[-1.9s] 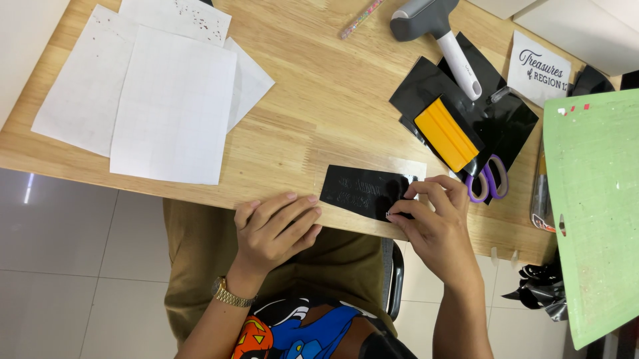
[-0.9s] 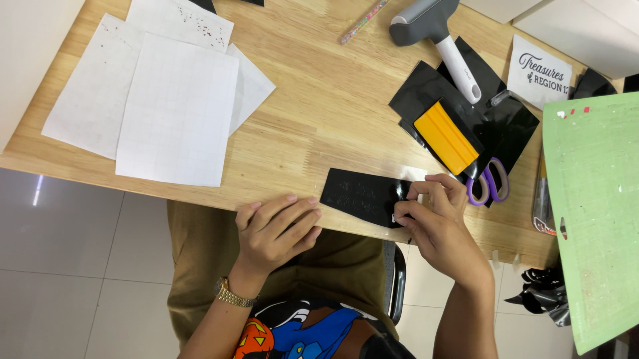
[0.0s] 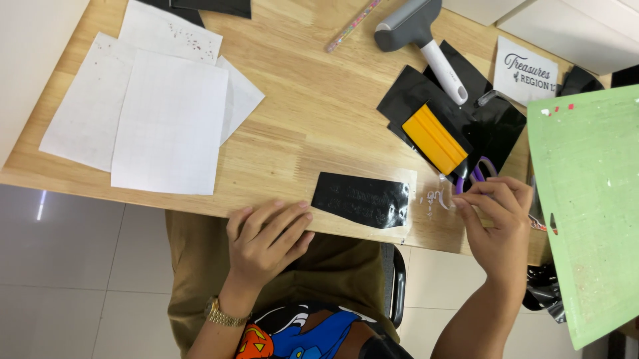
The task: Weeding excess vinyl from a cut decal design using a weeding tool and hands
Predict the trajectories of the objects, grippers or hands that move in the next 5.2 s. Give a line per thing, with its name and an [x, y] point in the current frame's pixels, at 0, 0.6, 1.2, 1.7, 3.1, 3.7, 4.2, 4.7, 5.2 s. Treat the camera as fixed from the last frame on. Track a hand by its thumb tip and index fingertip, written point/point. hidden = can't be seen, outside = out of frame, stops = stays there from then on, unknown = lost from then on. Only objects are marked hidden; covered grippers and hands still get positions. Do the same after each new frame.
bunch of small white vinyl scraps: [436, 197] [436, 197] [436, 197] [436, 197] [383, 253] [376, 253] stops
left hand: [312, 228]/[310, 215] [290, 212]/[289, 219] [375, 258]/[375, 251] [400, 255]/[403, 249] [381, 239]/[394, 236] [385, 233]/[401, 230] [387, 235]/[399, 234] stops
right hand: [458, 197]/[456, 199] [401, 252]/[413, 244] [413, 239]/[421, 237] [416, 238]/[421, 240] [414, 272]/[413, 254] [430, 257]/[432, 233] [423, 245]/[426, 237] [422, 248]/[422, 245] [424, 252]/[421, 250]

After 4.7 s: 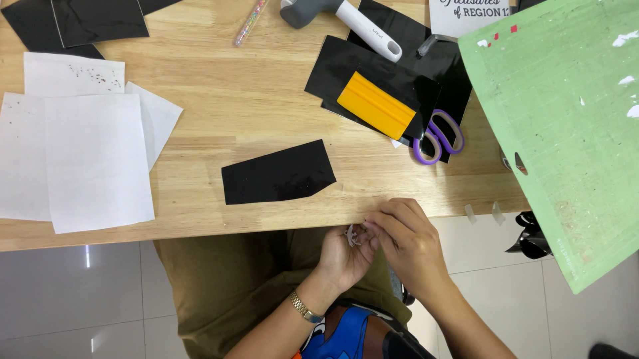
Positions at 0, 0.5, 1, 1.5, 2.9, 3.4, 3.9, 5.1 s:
bunch of small white vinyl scraps: [353, 235] [355, 236] [355, 237] [356, 238] [357, 237] [356, 237] [352, 264] hidden
left hand: [356, 214]/[364, 213] [356, 216]/[366, 212] [360, 218]/[373, 220] [358, 217]/[368, 214] [359, 218]/[365, 217] [358, 218]/[366, 217] [344, 218]/[360, 217] [377, 233]/[389, 187]
right hand: [370, 221]/[369, 217] [372, 224]/[368, 223] [357, 250]/[362, 249] [368, 226]/[366, 221] [365, 223]/[365, 221] [365, 228]/[360, 227] [324, 257]/[322, 254] [367, 224]/[359, 219]

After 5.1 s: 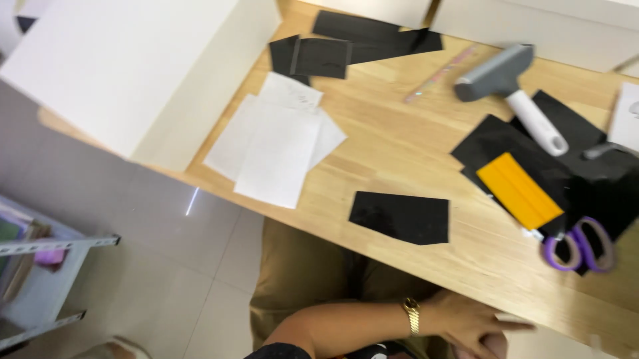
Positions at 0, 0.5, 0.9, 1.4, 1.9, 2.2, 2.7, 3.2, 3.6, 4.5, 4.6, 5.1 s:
black vinyl decal on clear backing: [401, 216] [401, 216] [401, 216] [401, 216] [437, 287] [437, 292] [427, 286] [435, 292] stops
left hand: outside/[538, 327] [428, 346]/[430, 337] [367, 258]/[373, 286] [366, 270]/[382, 284] [387, 292]/[391, 292] [392, 290]/[397, 293] [398, 284]/[403, 298] [404, 290]/[404, 298] [404, 292]/[403, 297] stops

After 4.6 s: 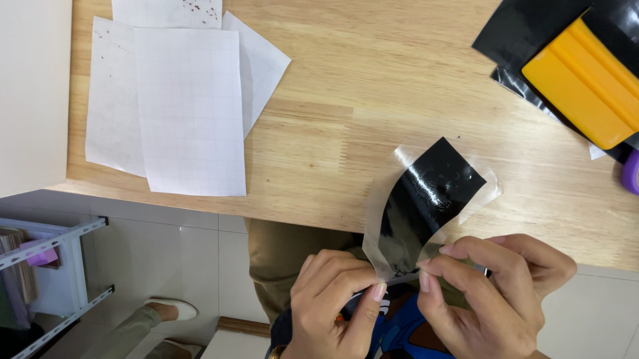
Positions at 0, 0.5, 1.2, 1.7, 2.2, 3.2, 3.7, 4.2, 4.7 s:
black vinyl decal on clear backing: [426, 204] [426, 204] [429, 202] [431, 200] [434, 200] [428, 207] [436, 210] [434, 212] [434, 218]
left hand: [381, 281]/[384, 281] [381, 278]/[381, 280] [379, 274]/[380, 277] [375, 274]/[378, 277] [374, 274]/[377, 277] [367, 272]/[375, 269] [369, 282]/[376, 280] [380, 298]/[371, 265] [379, 277]/[391, 276]
right hand: [429, 254]/[428, 258] [431, 248]/[429, 254] [444, 240]/[441, 248] [453, 236]/[451, 240] [458, 229]/[458, 237] [390, 274]/[435, 237] [394, 257]/[390, 253] [388, 259]/[393, 261] [400, 263]/[413, 267]

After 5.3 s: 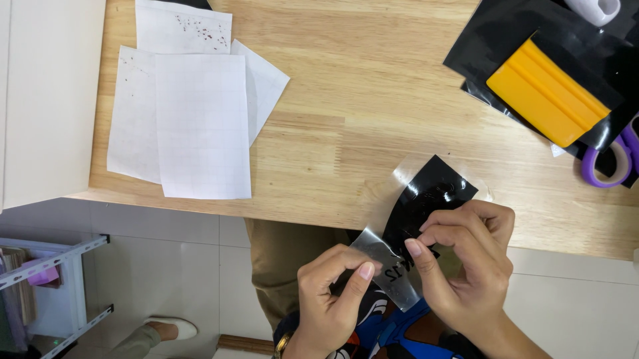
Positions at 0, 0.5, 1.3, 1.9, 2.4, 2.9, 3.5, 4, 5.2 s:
black vinyl decal on clear backing: [414, 217] [412, 220] [414, 221] [415, 228] [416, 235] stops
left hand: [371, 261]/[381, 273] [372, 262]/[379, 277] [372, 262]/[379, 278] [367, 263]/[372, 279] [366, 267]/[369, 281] [366, 268]/[369, 283] [361, 267]/[362, 282] [359, 267]/[362, 282] [351, 266]/[355, 282]
right hand: [410, 235]/[419, 246] [419, 229]/[427, 243] [432, 224]/[441, 236] [432, 224]/[447, 223] [437, 222]/[452, 224] [445, 219]/[461, 219] [454, 214]/[469, 212] [461, 209]/[474, 212] [472, 205]/[487, 207]

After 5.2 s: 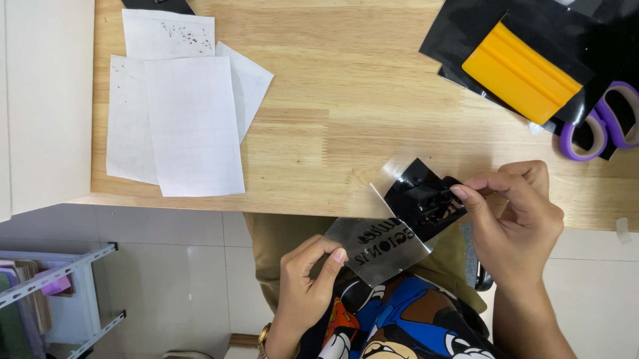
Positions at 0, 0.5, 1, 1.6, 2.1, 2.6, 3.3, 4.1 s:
left hand: [341, 249]/[347, 265] [339, 250]/[343, 266] [336, 250]/[338, 265] [331, 249]/[333, 264] [327, 247]/[329, 263] [318, 247]/[321, 262] [313, 246]/[316, 262] [305, 245]/[308, 259]
right hand: [454, 184]/[468, 185] [460, 181]/[473, 185] [469, 176]/[481, 180] [478, 173]/[491, 178] [483, 170]/[496, 177] [491, 168]/[504, 176] [499, 165]/[513, 171] [522, 158]/[538, 165]

